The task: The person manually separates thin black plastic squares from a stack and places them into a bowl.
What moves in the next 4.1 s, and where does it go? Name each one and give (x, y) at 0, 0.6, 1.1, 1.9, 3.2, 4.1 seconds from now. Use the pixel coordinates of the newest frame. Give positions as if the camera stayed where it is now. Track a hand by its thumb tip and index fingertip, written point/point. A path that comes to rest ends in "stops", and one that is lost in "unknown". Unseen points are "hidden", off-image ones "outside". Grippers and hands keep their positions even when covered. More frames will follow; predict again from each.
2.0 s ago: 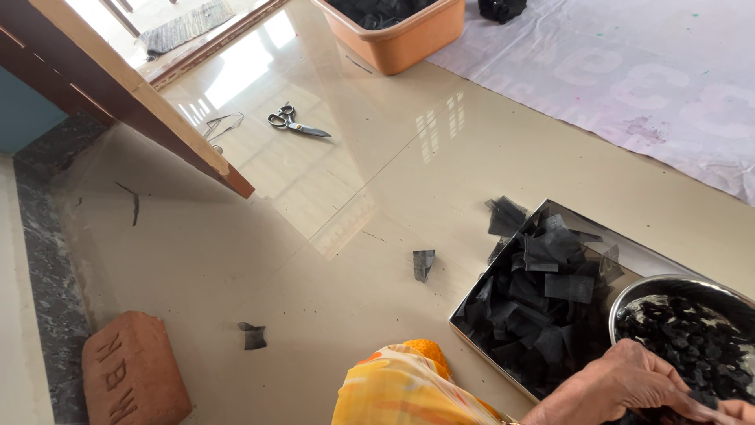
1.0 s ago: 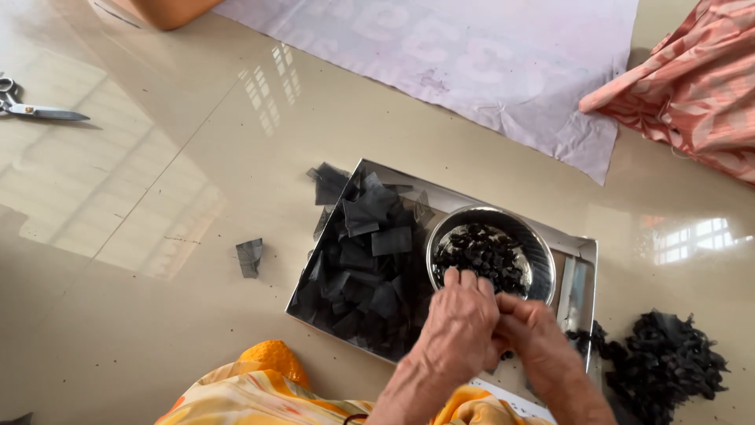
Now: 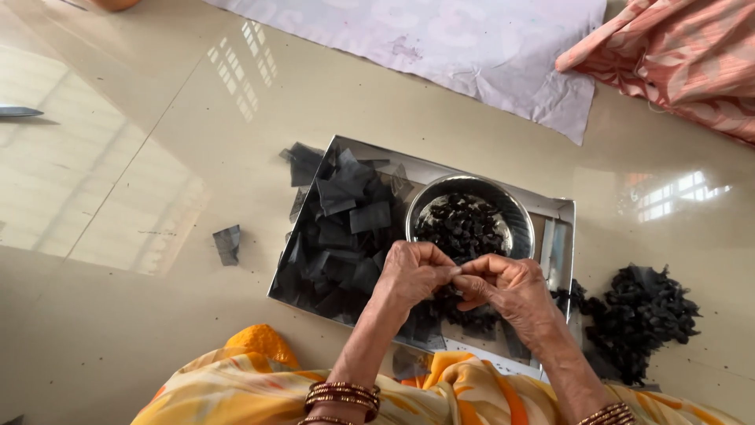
string of folded black pieces: (462, 309) (458, 307) (464, 312) (470, 313) (467, 315) (474, 322)
left hand: (454, 275)/(451, 272) (472, 276)/(465, 271) (463, 282)/(450, 284) (449, 262)/(444, 262) (463, 293)/(458, 289) (455, 281)/(451, 278)
right hand: (457, 281)/(454, 273) (473, 285)/(471, 286) (471, 281)/(472, 286) (474, 271)/(480, 251) (471, 283)/(474, 289) (464, 276)/(465, 286)

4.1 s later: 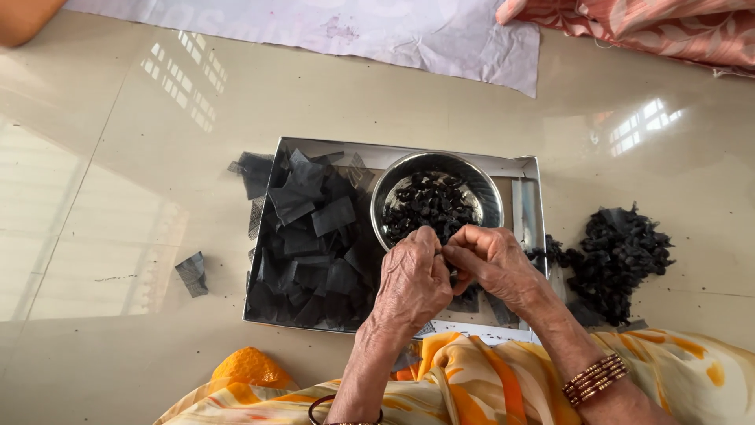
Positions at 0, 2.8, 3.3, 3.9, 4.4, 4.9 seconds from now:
string of folded black pieces: (462, 295) (458, 279) (451, 272) (448, 273) (437, 280) (442, 279)
left hand: (436, 258)/(431, 256) (422, 235)/(417, 235) (440, 222)/(431, 221) (435, 213)/(429, 224) (360, 184)/(369, 195) (416, 216)/(415, 220)

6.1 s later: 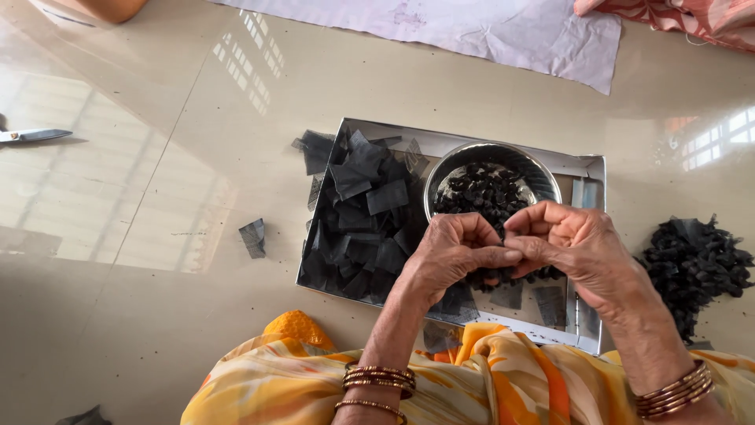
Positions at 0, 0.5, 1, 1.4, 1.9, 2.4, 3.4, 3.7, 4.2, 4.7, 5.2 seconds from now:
string of folded black pieces: (495, 274) (504, 276) (497, 276) (511, 277) (492, 254) (488, 266) (489, 277) (488, 279) (505, 254) (507, 251) (516, 265)
left hand: (512, 252)/(501, 247) (497, 252)/(494, 253) (483, 250)/(480, 249) (490, 247)/(484, 245) (458, 226)/(460, 228) (495, 232)/(482, 227) (492, 246)/(492, 240) (483, 240)/(483, 241) (489, 253)/(482, 234) (490, 251)/(483, 243) (500, 261)/(489, 242)
right hand: (516, 240)/(513, 228) (505, 254)/(497, 230) (494, 251)/(489, 244) (499, 239)/(497, 244) (504, 216)/(505, 207) (493, 249)/(485, 243) (496, 245)/(497, 242) (494, 242)/(488, 230) (498, 241)/(504, 238) (502, 239)/(499, 243) (508, 231)/(500, 242)

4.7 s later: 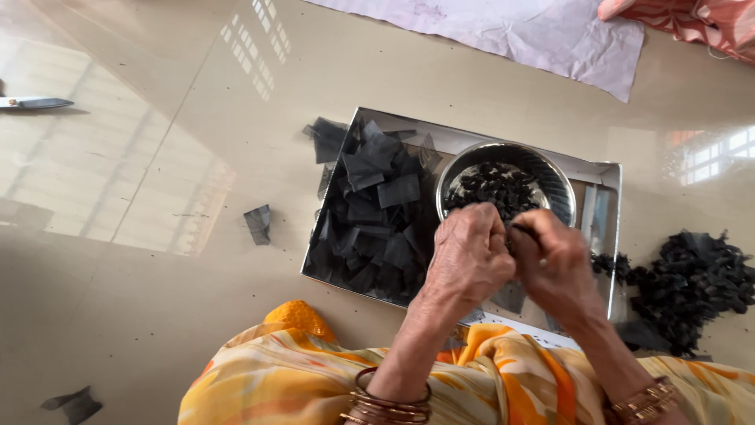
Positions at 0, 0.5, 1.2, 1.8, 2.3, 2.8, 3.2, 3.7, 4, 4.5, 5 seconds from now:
string of folded black pieces: (514, 250) (523, 265) (488, 260) (487, 266) (490, 277) (487, 276) (504, 270) (503, 261) (490, 258) (480, 269) (484, 276)
left hand: (498, 249)/(491, 241) (506, 260)/(497, 240) (495, 236)/(487, 234) (497, 237)/(489, 228) (495, 250)/(489, 246) (486, 249)/(484, 247) (489, 256)/(483, 239) (494, 262)/(488, 239) (460, 233)/(460, 226) (495, 232)/(475, 225) (498, 251)/(486, 248)
right hand: (510, 237)/(506, 241) (516, 230)/(507, 241) (496, 246)/(490, 229) (499, 239)/(494, 239) (506, 239)/(491, 228) (500, 246)/(491, 241) (493, 250)/(495, 243) (505, 243)/(501, 247) (509, 228)/(510, 217) (497, 242)/(487, 236) (513, 245)/(500, 245)

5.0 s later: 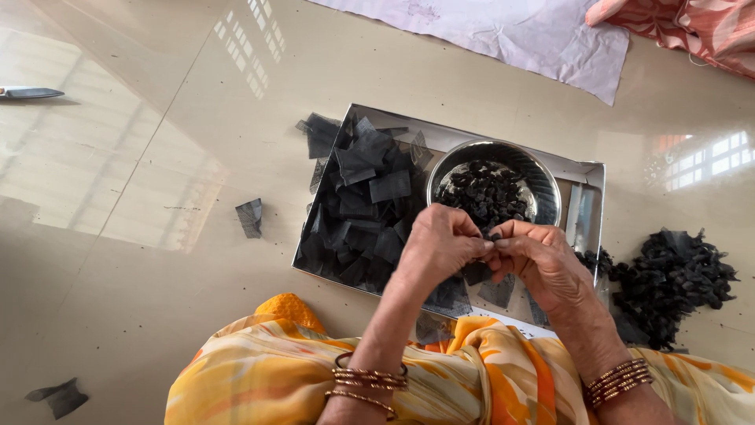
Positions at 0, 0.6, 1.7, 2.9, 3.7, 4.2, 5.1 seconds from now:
string of folded black pieces: (477, 269) (481, 269) (501, 268) (476, 265) (489, 251) (477, 266) (478, 269)
left hand: (491, 244)/(479, 242) (473, 244)/(470, 241) (493, 253)/(482, 225) (488, 236)/(487, 230) (466, 237)/(460, 217) (493, 225)/(488, 224) (481, 246)/(475, 245)
right hand: (505, 238)/(492, 239) (483, 244)/(477, 233) (495, 232)/(495, 237) (496, 231)/(493, 236) (523, 230)/(516, 230) (496, 234)/(492, 225) (495, 243)/(491, 241)

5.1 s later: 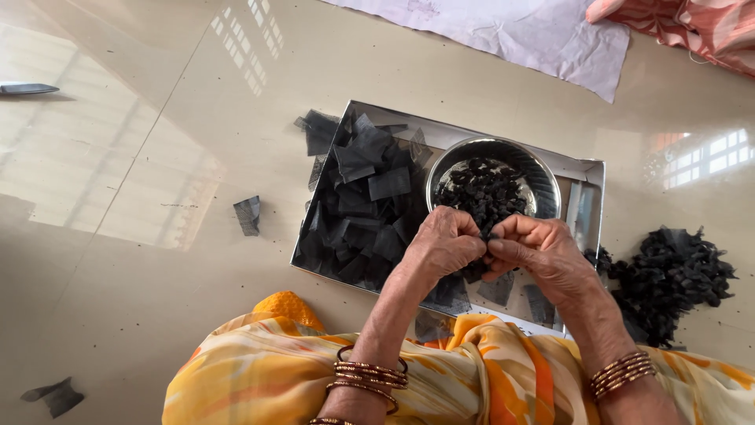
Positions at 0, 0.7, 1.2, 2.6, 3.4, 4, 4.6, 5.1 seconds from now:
string of folded black pieces: (477, 267) (477, 261) (501, 260) (483, 256) (481, 268) (499, 254) (470, 265) (480, 268)
left hand: (480, 244)/(474, 243) (489, 243)/(483, 244) (494, 243)/(484, 239) (495, 222)/(492, 220) (478, 240)/(477, 237) (495, 253)/(485, 228) (469, 219)/(466, 221) (487, 226)/(477, 211)
right hand: (494, 241)/(490, 239) (496, 243)/(495, 240) (507, 237)/(499, 241) (497, 233)/(496, 212) (497, 236)/(491, 242) (496, 232)/(494, 240) (479, 240)/(484, 222) (496, 232)/(496, 225)

